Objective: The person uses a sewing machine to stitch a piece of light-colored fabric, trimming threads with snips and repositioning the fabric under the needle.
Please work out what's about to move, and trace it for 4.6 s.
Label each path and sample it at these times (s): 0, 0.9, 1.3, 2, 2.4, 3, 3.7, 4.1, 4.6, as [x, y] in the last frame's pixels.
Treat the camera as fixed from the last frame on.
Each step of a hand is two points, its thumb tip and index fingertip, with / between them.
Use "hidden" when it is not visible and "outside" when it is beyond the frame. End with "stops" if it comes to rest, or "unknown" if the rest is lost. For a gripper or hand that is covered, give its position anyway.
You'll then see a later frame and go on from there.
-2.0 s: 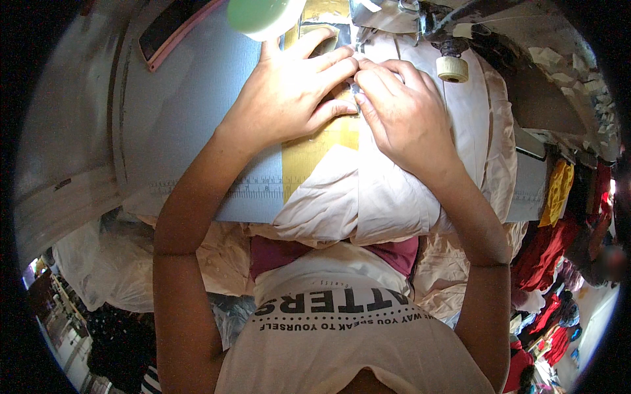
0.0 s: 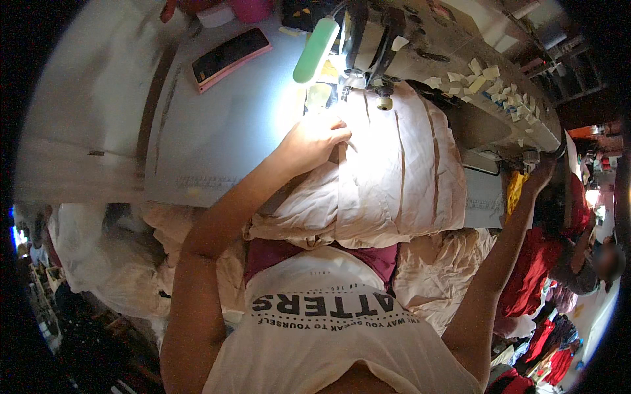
light-colored fabric garment: [373, 172] [388, 179] [382, 184] [376, 195] [375, 197] [380, 194] [369, 197] [362, 206] [362, 205]
red thread snips: hidden hidden hidden hidden hidden [442, 122] [394, 127] [351, 144] [346, 144]
left hand: [334, 141]/[340, 139] [366, 170]/[367, 159] [311, 223]/[329, 219] [332, 190]/[324, 160] [335, 165]/[338, 134] [332, 168]/[339, 151] [335, 168]/[343, 143] stops
right hand: [553, 158]/[553, 149] [562, 129]/[565, 125] [557, 136]/[560, 135] [429, 125]/[434, 121] [437, 105]/[444, 94] [433, 124]/[437, 117] [398, 134]/[404, 125] [353, 156]/[362, 144] [348, 156]/[357, 145]

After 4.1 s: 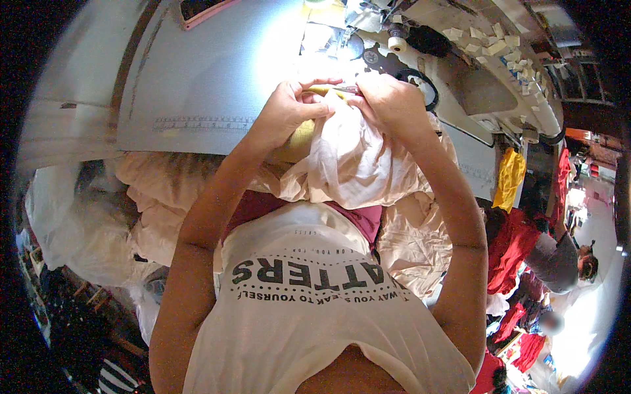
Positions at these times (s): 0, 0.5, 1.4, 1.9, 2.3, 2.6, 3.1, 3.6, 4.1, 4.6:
light-colored fabric garment: [357, 156] [358, 155] [356, 146] [341, 127] [338, 129] [337, 130] [341, 132] [343, 128] [348, 129] [342, 135]
red thread snips: [350, 90] [345, 89] [390, 89] [371, 69] [352, 71] [348, 74] [367, 82] [362, 80] [381, 86] [371, 91]
left hand: [332, 112]/[340, 85] [331, 112]/[340, 83] [312, 92]/[320, 87] [312, 66]/[323, 63] [317, 71]/[326, 71] [318, 71]/[325, 72] [327, 76]/[331, 67] [320, 96]/[319, 95] [318, 99]/[310, 101] [324, 102]/[321, 101]
right hand: [352, 102]/[363, 91] [346, 102]/[357, 91] [377, 86]/[384, 78] [350, 69]/[356, 63] [347, 77]/[352, 70] [344, 80]/[351, 72] [346, 78]/[351, 70] [355, 83]/[356, 80] [352, 85]/[357, 76] [348, 88]/[350, 94]

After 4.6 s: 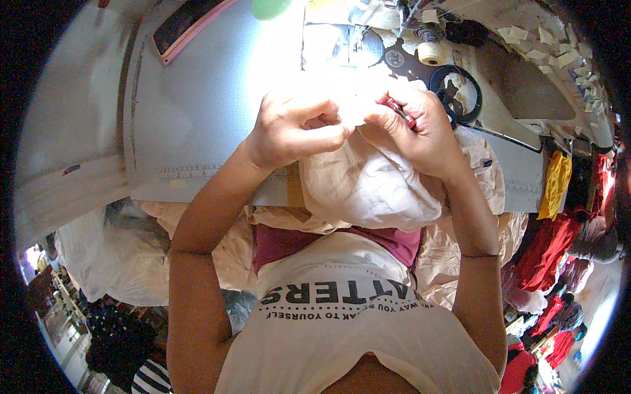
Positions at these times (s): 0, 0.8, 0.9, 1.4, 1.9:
light-colored fabric garment: [367, 175] [369, 175] [369, 176] [369, 176] [377, 166]
red thread snips: [399, 111] [384, 111] [384, 112] [389, 115] [427, 107]
left hand: [341, 133]/[336, 136] [339, 124]/[338, 124] [341, 125]/[339, 125] [347, 127]/[343, 126] [329, 109]/[342, 106]
right hand: [369, 112]/[373, 116] [372, 120]/[370, 111] [371, 120]/[369, 110] [370, 120]/[371, 110] [404, 106]/[416, 95]

